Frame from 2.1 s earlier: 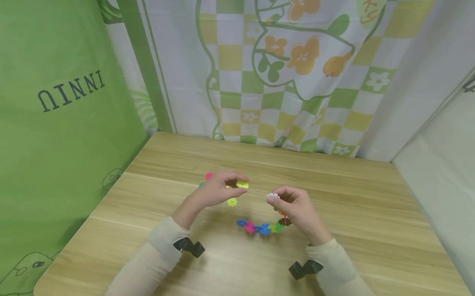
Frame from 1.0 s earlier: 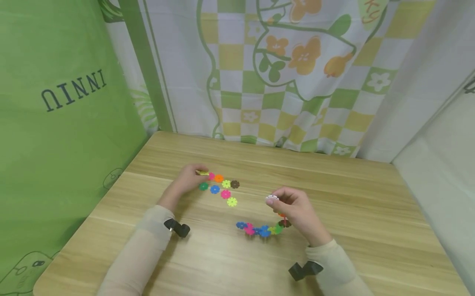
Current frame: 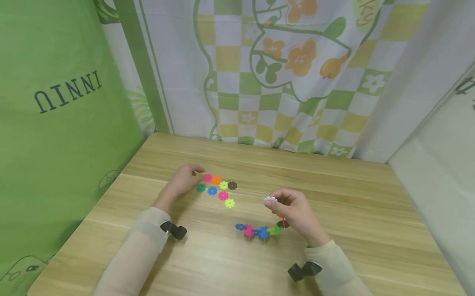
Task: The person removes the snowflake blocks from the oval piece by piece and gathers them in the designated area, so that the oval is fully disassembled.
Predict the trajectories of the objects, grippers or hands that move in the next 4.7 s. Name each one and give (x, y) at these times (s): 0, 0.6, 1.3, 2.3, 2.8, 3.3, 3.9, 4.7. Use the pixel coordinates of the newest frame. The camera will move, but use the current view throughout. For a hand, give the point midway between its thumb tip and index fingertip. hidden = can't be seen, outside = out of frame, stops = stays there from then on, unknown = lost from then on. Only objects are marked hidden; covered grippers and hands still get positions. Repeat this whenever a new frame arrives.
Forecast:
chain of interlocked snowflake blocks: (263, 232) (265, 230) (262, 229) (259, 217) (262, 218) (268, 221) stops
white snowflake block: (269, 201) (272, 198) (269, 199) (258, 191) (255, 190) (253, 192) stops
orange snowflake block: hidden hidden (279, 215) (276, 200) stops
green snowflake block: (277, 229) (279, 227) (276, 227) (271, 217) (274, 217) (280, 219) stops
left hand: (209, 173) (234, 178) (264, 198) (256, 192) (254, 192) (260, 195) stops

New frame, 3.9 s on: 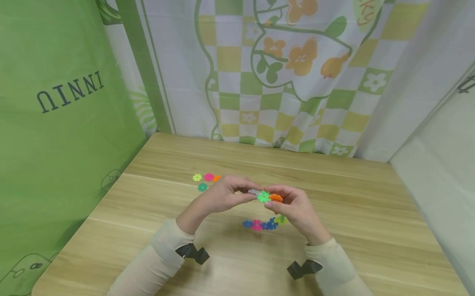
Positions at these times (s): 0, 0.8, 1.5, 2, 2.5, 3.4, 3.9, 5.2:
white snowflake block: (254, 192) (252, 194) (243, 187) (223, 184) (215, 194) (212, 199) stops
orange snowflake block: (276, 197) (274, 199) (275, 197) (274, 197) (273, 198) (274, 200) (274, 200) (268, 190)
left hand: (262, 195) (260, 197) (250, 189) (229, 184) (220, 192) (218, 192) (237, 192) (257, 193)

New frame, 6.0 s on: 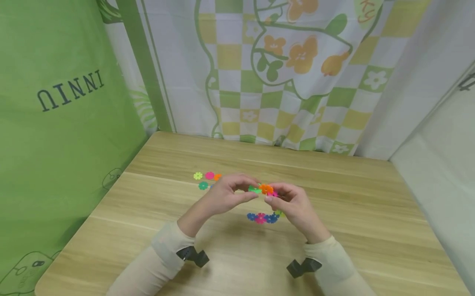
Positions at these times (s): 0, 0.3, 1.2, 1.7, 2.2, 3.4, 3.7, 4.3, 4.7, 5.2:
green snowflake block: (255, 190) (257, 191) (207, 173) (200, 191) (199, 191) (200, 196) stops
orange snowflake block: (266, 189) (266, 190) (267, 188) (265, 190) (264, 190) (267, 192) (267, 195) (263, 192) (259, 195) (255, 195)
pink snowflake block: (274, 194) (273, 195) (275, 193) (273, 195) (272, 195) (273, 197) (272, 198) (271, 194) (268, 197) (265, 197)
left hand: (261, 193) (261, 193) (217, 175) (208, 192) (207, 190) (266, 194) (267, 198) (269, 194) (266, 198) (262, 198)

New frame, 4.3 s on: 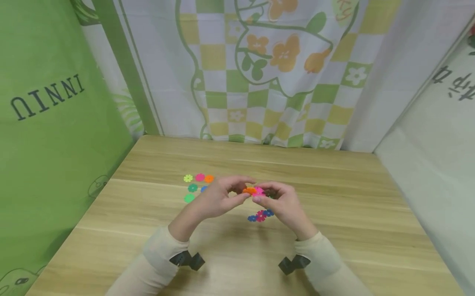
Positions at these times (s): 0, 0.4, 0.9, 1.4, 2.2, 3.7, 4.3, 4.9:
orange snowflake block: (249, 191) (245, 193) (242, 193) (224, 184) (179, 181) (173, 182) stops
left hand: (256, 192) (254, 196) (251, 197) (233, 187) (185, 178) (253, 187) (257, 193) (257, 194)

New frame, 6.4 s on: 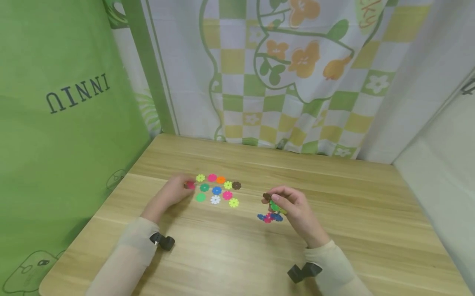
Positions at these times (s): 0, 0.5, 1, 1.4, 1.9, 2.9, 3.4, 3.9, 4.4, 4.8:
brown snowflake block: (267, 197) (268, 197) (266, 197) (264, 201) (260, 197) (258, 198) (253, 199) (235, 186) (182, 185) (177, 191)
green snowflake block: (275, 206) (275, 207) (273, 207) (272, 210) (265, 197) (265, 200) stops
left hand: (199, 186) (201, 183) (242, 187) (267, 203) (260, 196) (262, 202) (258, 202) (237, 187) (190, 181) (181, 180)

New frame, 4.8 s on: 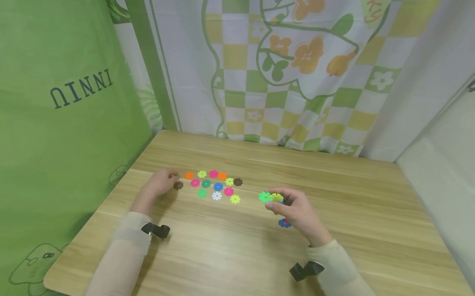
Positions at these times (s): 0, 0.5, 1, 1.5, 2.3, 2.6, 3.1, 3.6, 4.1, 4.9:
green snowflake block: (265, 197) (267, 197) (268, 197) (263, 194) (260, 193) (264, 193) (237, 185) (215, 178) (189, 191) hidden
left hand: (184, 176) (213, 173) (263, 196) (268, 196) (267, 196) (266, 195) (262, 193) (225, 179) (197, 192) (229, 189)

